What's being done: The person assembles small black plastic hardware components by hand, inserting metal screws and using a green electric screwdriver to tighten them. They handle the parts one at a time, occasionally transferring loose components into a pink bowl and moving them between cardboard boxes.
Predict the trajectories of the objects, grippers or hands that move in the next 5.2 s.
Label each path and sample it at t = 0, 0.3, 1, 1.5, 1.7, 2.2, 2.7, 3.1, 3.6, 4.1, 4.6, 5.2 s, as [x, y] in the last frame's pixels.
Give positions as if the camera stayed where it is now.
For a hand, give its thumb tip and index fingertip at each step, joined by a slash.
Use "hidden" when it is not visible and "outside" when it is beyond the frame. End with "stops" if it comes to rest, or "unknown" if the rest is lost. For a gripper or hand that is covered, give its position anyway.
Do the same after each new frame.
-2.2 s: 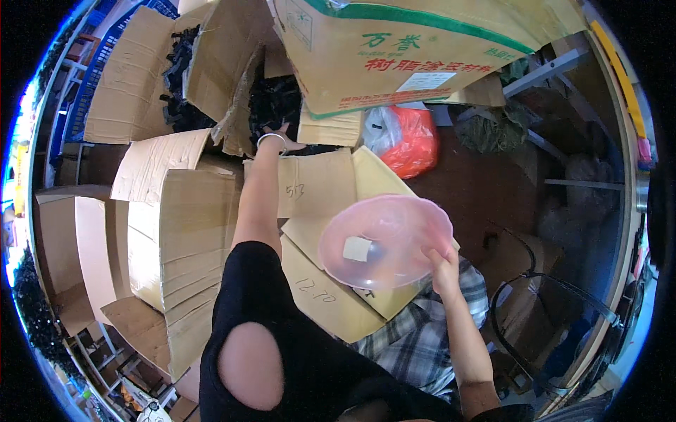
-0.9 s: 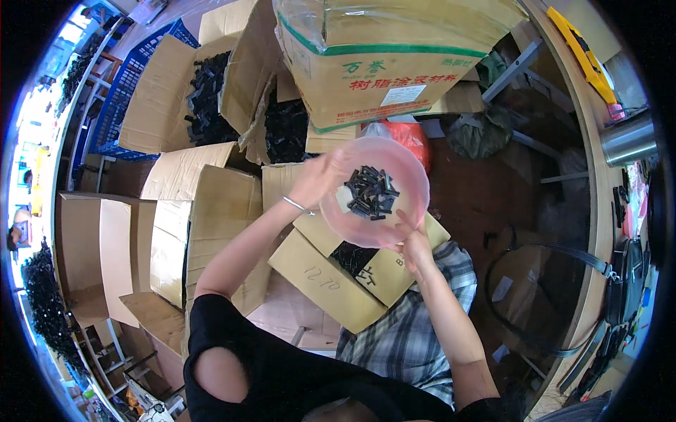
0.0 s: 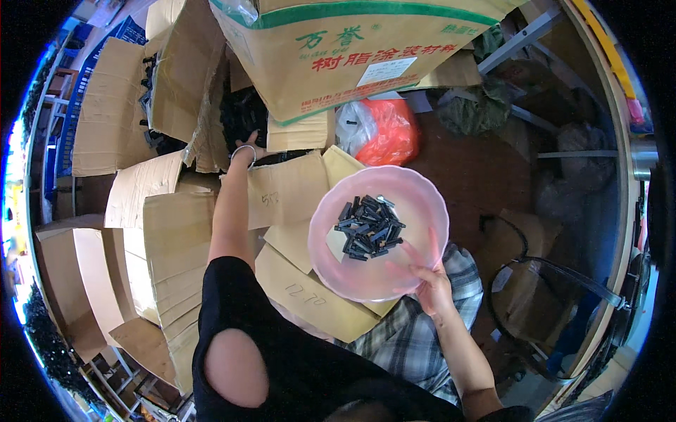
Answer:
pink plastic bowl: [378, 233] [374, 229] [352, 211] [352, 203] [349, 206] [340, 209] [340, 203] [341, 195] [341, 194] [339, 200] [340, 194] [393, 291]
handful of black plastic parts: hidden [246, 142] [336, 180] hidden hidden hidden hidden hidden hidden hidden hidden hidden
handful of black plastic parts: hidden hidden hidden hidden hidden hidden [239, 133] [253, 148] hidden hidden hidden hidden
handful of black plastic parts: hidden hidden hidden hidden hidden hidden hidden hidden hidden hidden [233, 124] [440, 333]
left hand: [275, 156]/[255, 131] [256, 148]/[239, 135] [342, 201]/[340, 171] [363, 207]/[362, 165] [282, 137]/[276, 133] [259, 138]/[233, 117] [250, 136]/[238, 129] [264, 146]/[254, 130] [348, 195]/[336, 155] [266, 148]/[244, 127] [241, 123]/[233, 124] [431, 350]/[451, 328]
right hand: [414, 269]/[429, 231] [411, 266]/[424, 229] [378, 251]/[396, 216] [380, 246]/[390, 215] [380, 246]/[392, 214] [374, 248]/[384, 217] [373, 239]/[380, 211] [370, 232]/[374, 208] [368, 232]/[374, 210] [367, 237]/[372, 216] [368, 233]/[371, 213] [402, 336]/[417, 303]

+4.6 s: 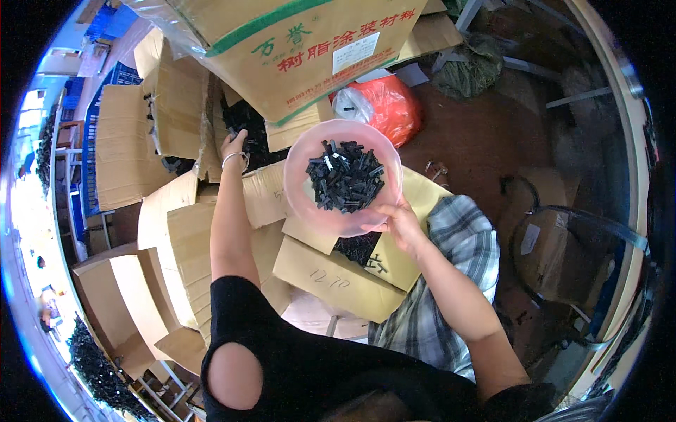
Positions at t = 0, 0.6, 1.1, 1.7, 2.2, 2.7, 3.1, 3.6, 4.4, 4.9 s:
pink plastic bowl: [343, 177] [400, 260] outside outside hidden hidden hidden hidden hidden hidden
green-striped cardboard box of black parts: [301, 51] [301, 51] [301, 51] [301, 51] [301, 51] [301, 51] outside outside [250, 21] outside
handful of black plastic parts: [237, 134] [446, 296] hidden hidden hidden hidden hidden hidden hidden hidden
left hand: [244, 132]/[237, 134] [441, 316]/[457, 290] unknown
right hand: [377, 209]/[377, 190] [419, 307]/[431, 271] outside unknown

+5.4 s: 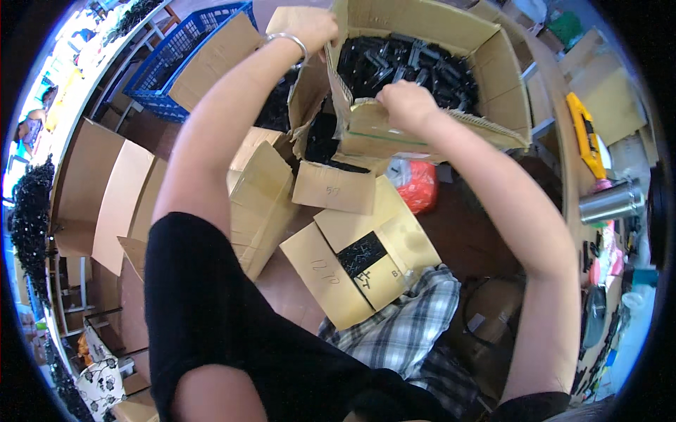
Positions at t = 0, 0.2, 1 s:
green-striped cardboard box of black parts: [423, 82] [416, 86] [354, 220]
left hand: [318, 41]/[326, 42] [319, 66]/[318, 65] [271, 321]/[269, 313]
right hand: [391, 109]/[385, 105] [394, 139]/[397, 142] [439, 297]/[442, 294]

